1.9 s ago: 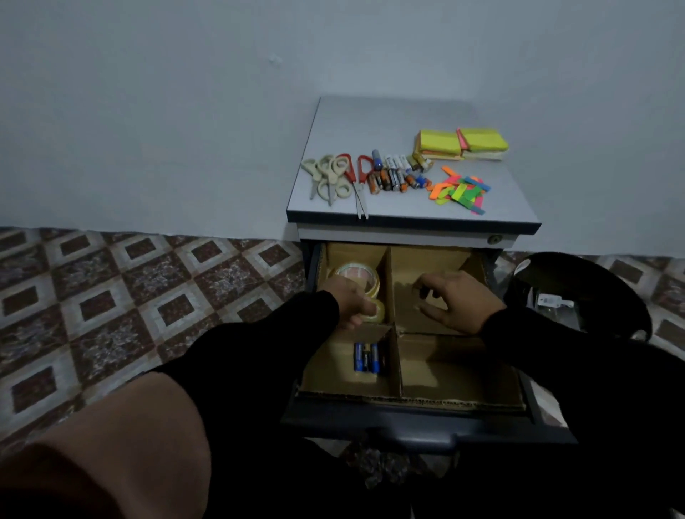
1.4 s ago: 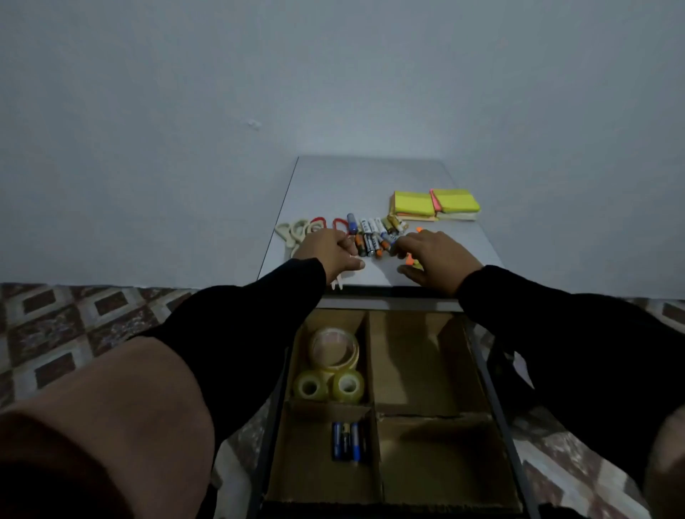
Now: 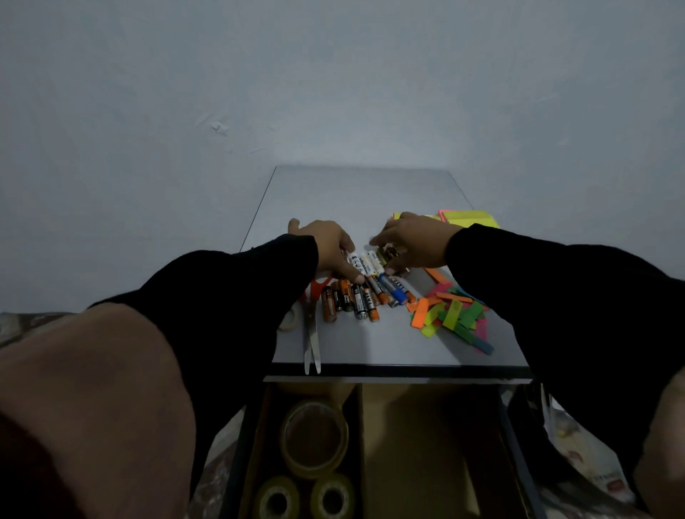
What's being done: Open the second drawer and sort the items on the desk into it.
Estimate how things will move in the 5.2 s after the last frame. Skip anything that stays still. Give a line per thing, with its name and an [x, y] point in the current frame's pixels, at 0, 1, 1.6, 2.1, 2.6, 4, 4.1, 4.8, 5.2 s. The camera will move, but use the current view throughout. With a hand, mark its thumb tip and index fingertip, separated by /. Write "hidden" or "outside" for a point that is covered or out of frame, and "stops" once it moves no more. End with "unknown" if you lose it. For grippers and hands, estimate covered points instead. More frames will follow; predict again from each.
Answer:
bunch of white batteries: [356, 263] [351, 255] [336, 272] outside outside outside outside outside outside
bunch of white and gold batteries: [380, 258] [379, 255] [384, 278] outside outside outside outside outside outside
left hand: [368, 275]/[353, 246] [362, 265]/[352, 242] [345, 303]/[341, 256] outside/[306, 500] outside outside outside outside outside
right hand: [380, 265]/[366, 235] [374, 269]/[364, 236] [379, 299]/[365, 253] outside/[344, 462] outside outside outside outside outside

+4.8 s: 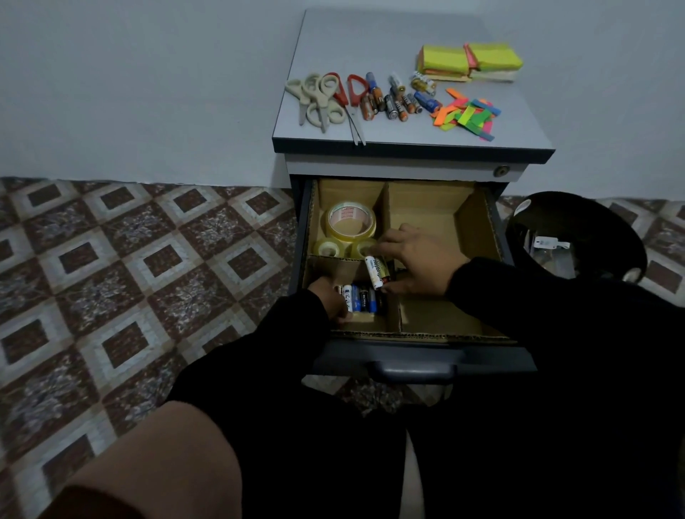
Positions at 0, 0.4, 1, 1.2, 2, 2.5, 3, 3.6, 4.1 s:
bunch of white and gold batteries: [377, 272] [376, 275] [333, 298] [327, 297] [323, 301] [322, 307] [322, 304] [326, 295] [326, 295]
left hand: [352, 317]/[337, 294] [347, 311]/[345, 300] [313, 287]/[305, 245] [310, 294]/[296, 244] [311, 296]/[293, 254] [312, 297]/[292, 252] [311, 296]/[292, 253] [318, 283]/[305, 240] [387, 151]/[379, 118]
right hand: [378, 282]/[362, 243] [377, 285]/[359, 245] [335, 313]/[321, 273] [329, 311]/[317, 277] [322, 312]/[319, 280] [321, 313]/[311, 302] [324, 306]/[311, 296] [347, 285]/[333, 260] [424, 142]/[412, 117]

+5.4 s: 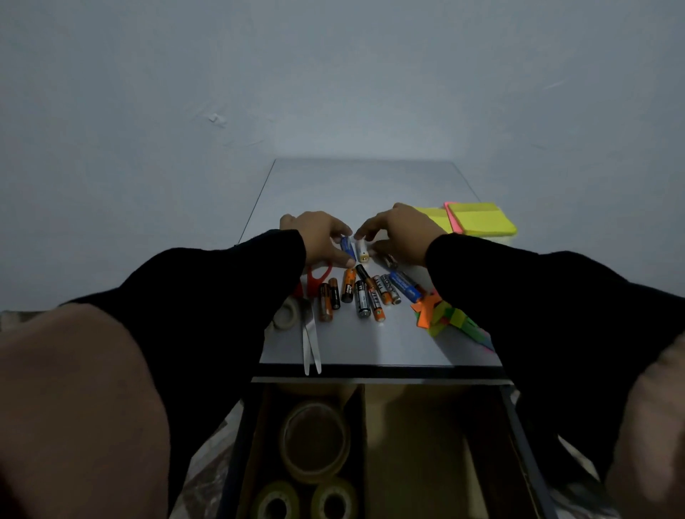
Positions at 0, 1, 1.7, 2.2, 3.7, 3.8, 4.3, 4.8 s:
blue battery: [347, 248] [354, 241] [351, 239] [342, 226] outside outside outside outside
white battery: [362, 249] [364, 242] [361, 240] [353, 227] outside outside outside outside
bunch of silver and gold batteries: hidden [380, 254] [378, 252] [382, 227] outside outside stops
left hand: [358, 258]/[349, 228] [372, 254]/[359, 229] [370, 249]/[356, 228] [364, 236]/[349, 212] outside outside outside outside
right hand: [369, 240]/[354, 230] [387, 259]/[374, 225] [371, 268]/[370, 242] [375, 248]/[378, 222] outside outside outside outside

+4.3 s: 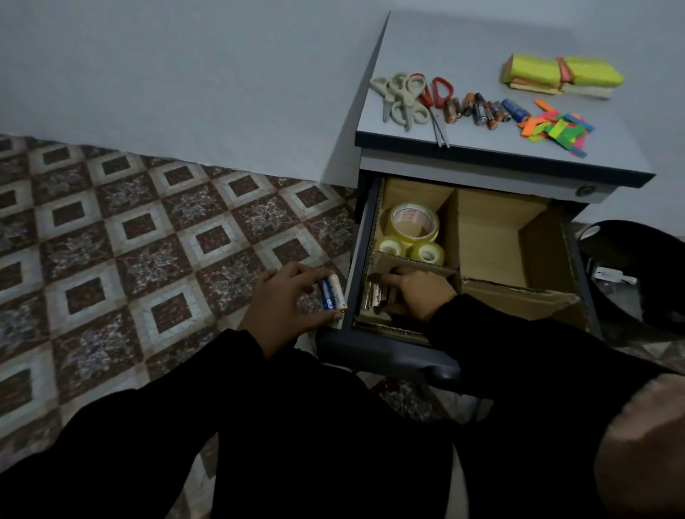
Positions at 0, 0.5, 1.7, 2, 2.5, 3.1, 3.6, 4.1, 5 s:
blue battery: [326, 294] [328, 294] [341, 287] [355, 282] [355, 280] [338, 281] [374, 285] [391, 311] [385, 316]
white battery: [337, 292] [338, 292] [351, 285] [365, 279] [376, 288] [374, 315] [376, 317] stops
bunch of silver and gold batteries: [374, 295] [376, 291] [364, 314] stops
left hand: [337, 306]/[333, 267] [341, 306]/[336, 268] [363, 302]/[348, 262] [366, 297]/[358, 255] [365, 297]/[359, 244] [353, 298]/[339, 260] [381, 308]/[375, 264] [367, 295]/[360, 257] [354, 288]/[356, 261]
right hand: [380, 306]/[371, 273] [377, 302]/[374, 284] [373, 317]/[367, 309] [385, 291]/[381, 286] [375, 285]/[381, 272] [379, 314]/[379, 308] [384, 269]/[386, 259] [385, 298]/[394, 288] [393, 315]/[376, 304]

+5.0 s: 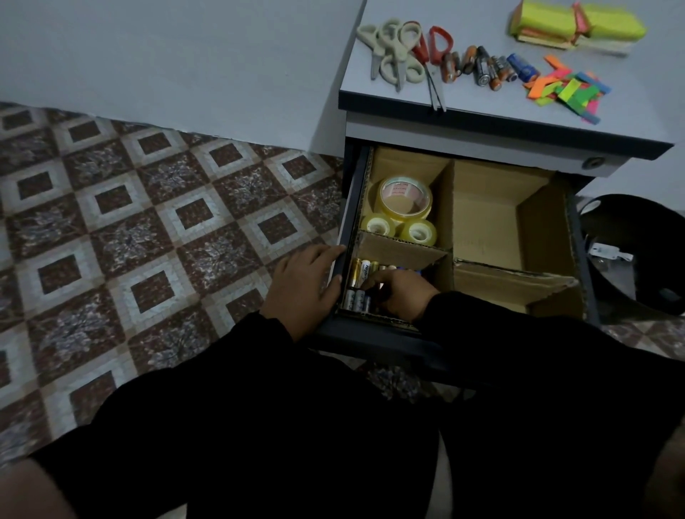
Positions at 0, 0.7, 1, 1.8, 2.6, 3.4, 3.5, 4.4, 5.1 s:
bunch of orange and black batteries: [457, 64] [457, 64] [457, 64] [457, 64] [458, 58] [462, 59] [461, 61] [466, 35] [388, 204]
bunch of blue and black batteries: [522, 67] [522, 67] [522, 67] [522, 67] [511, 66] [487, 67] [486, 67] [498, 45] [435, 208]
left hand: [338, 271]/[341, 241] [338, 270]/[341, 241] [394, 234]/[381, 203] [466, 73]/[468, 19] [468, 69]/[463, 32] [469, 73]/[467, 44] [468, 72]/[462, 48] [474, 50]/[470, 19] [404, 226]/[398, 176]
right hand: [381, 298]/[363, 286] [388, 296]/[368, 290] [431, 233]/[419, 212] [537, 80]/[532, 35] [514, 72]/[500, 41] [478, 78]/[477, 47] [474, 82]/[477, 50] [487, 64]/[485, 33] [430, 230]/[418, 178]

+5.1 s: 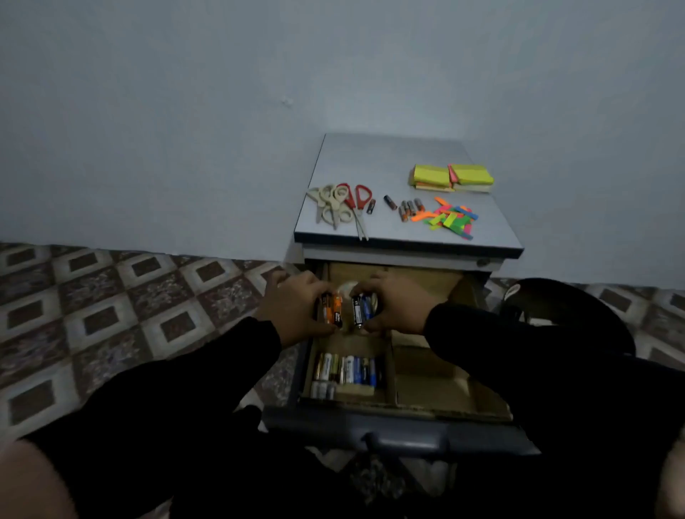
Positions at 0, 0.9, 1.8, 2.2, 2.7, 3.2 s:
bunch of orange and black batteries: [330, 309] [306, 349] [298, 354] [306, 353] [314, 358] [337, 359]
bunch of blue and black batteries: [362, 309] [341, 385] [341, 392] stops
left hand: [341, 324]/[336, 288] [313, 364]/[309, 328] [306, 369]/[300, 333] [317, 369]/[309, 333] [319, 373]/[317, 335] [340, 376]/[337, 336]
right hand: [361, 326]/[350, 288] [346, 388]/[338, 367] [353, 393]/[340, 377] [347, 397]/[340, 380] [352, 391]/[339, 380] [344, 351]/[345, 345]

